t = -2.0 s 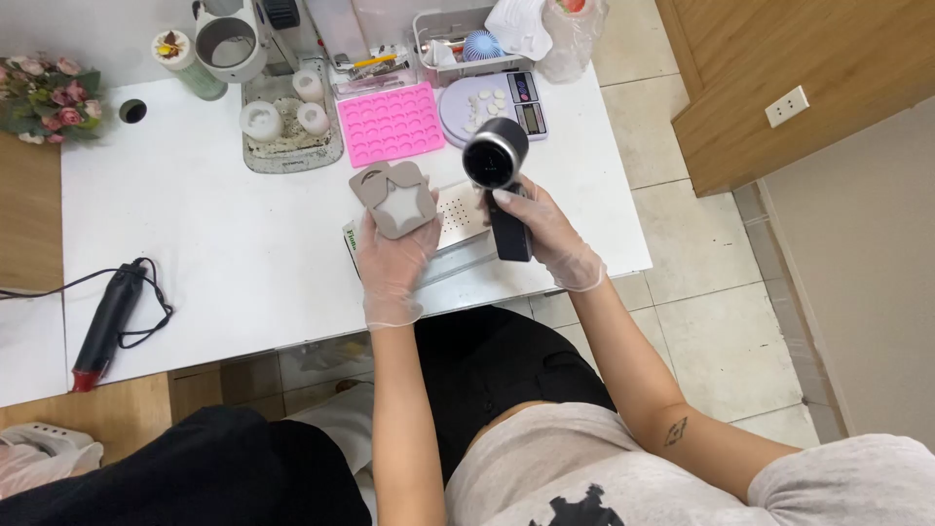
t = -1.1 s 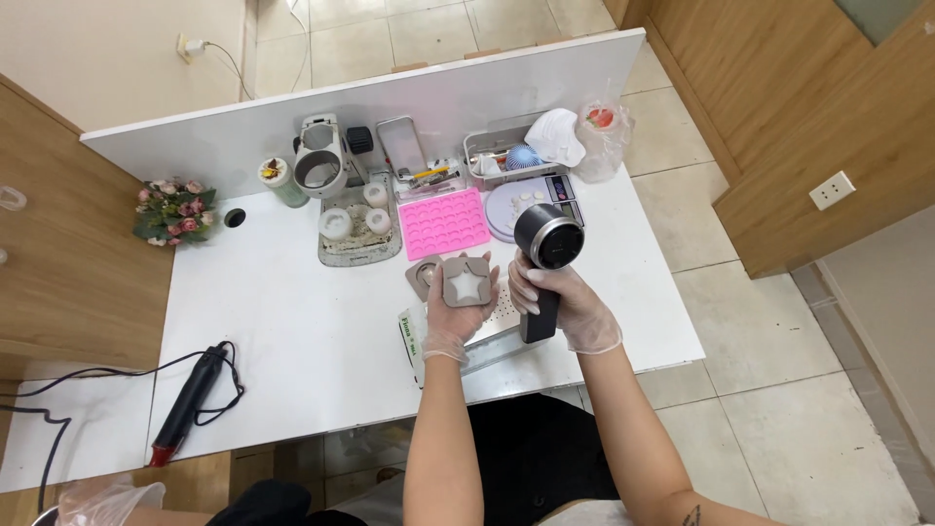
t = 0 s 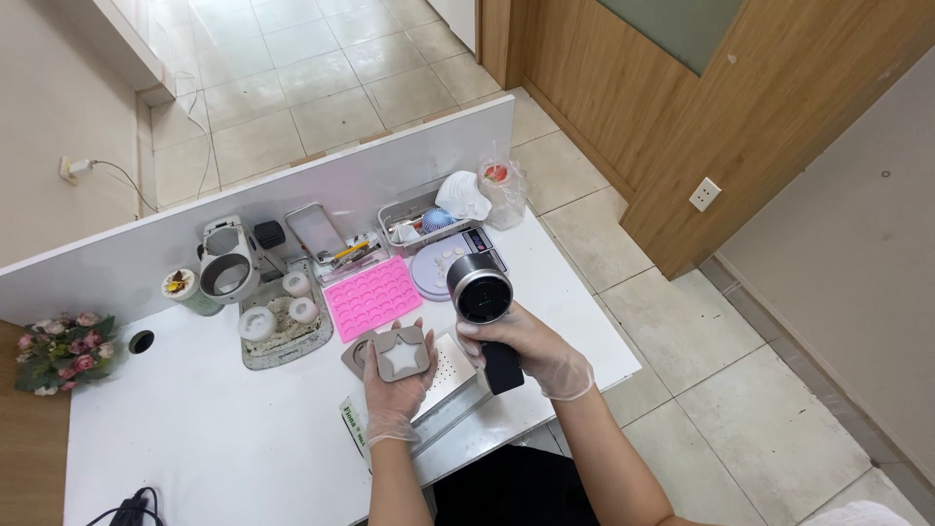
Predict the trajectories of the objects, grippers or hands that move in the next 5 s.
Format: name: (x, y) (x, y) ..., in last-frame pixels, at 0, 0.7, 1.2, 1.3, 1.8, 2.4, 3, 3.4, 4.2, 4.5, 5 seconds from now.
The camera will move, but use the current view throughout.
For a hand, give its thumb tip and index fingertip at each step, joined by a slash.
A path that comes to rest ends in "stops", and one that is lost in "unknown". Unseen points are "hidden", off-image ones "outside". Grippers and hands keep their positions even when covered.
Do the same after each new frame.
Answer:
gray star-shaped silicone mold with white filling: (400, 354) (400, 353) (402, 351) (404, 353) (406, 354) (405, 356) (390, 355) (389, 352) (391, 352) (391, 352) (380, 362)
black and silver handheld fan: (488, 316) (500, 313) (487, 317) (478, 325) (473, 328) (444, 370) (435, 365) (430, 375) stops
left hand: (368, 344)/(397, 321) (368, 345)/(398, 321) (370, 343)/(402, 320) (373, 343)/(404, 321) (375, 344)/(407, 322) (382, 346)/(426, 331) (369, 352)/(398, 343) (368, 344)/(394, 318) (369, 344)/(394, 320) (368, 343)/(396, 318) (347, 357)/(386, 328)
right hand: (464, 329)/(464, 318) (471, 330)/(472, 321) (467, 320)/(465, 320) (458, 334)/(458, 332) (453, 333)/(451, 333) (449, 336)/(417, 374) (438, 312)/(396, 363) (424, 321)/(394, 365) (428, 322)/(382, 367) stops

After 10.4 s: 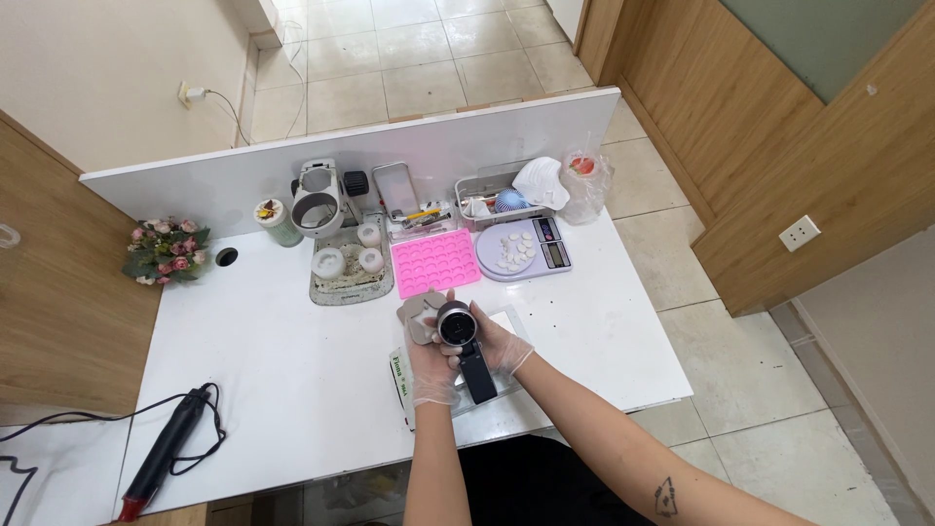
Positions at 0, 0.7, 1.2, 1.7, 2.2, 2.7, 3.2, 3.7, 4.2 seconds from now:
left hand: (409, 307)/(451, 295) (410, 310)/(435, 290) (411, 310)/(438, 292) (411, 312)/(437, 293) (407, 314)/(452, 296) (404, 317)/(436, 297) (402, 318)/(436, 299) (388, 325)/(427, 302) (388, 322)/(432, 300)

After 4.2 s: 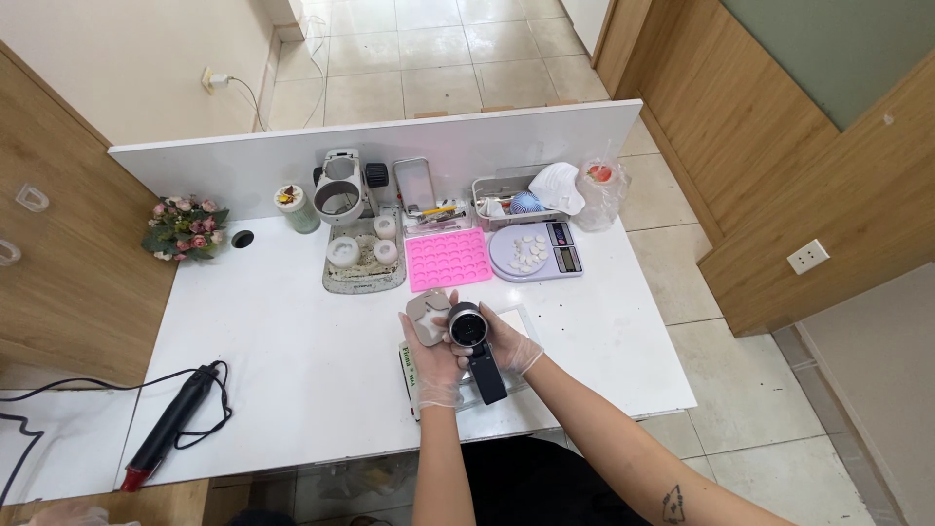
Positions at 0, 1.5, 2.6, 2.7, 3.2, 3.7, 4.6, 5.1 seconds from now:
left hand: (398, 315)/(442, 295) (412, 314)/(441, 289) (423, 311)/(440, 286) stops
right hand: (484, 297)/(433, 322) (478, 304)/(469, 295) (471, 312)/(469, 305) (472, 314)/(470, 305) (474, 318)/(472, 308) stops

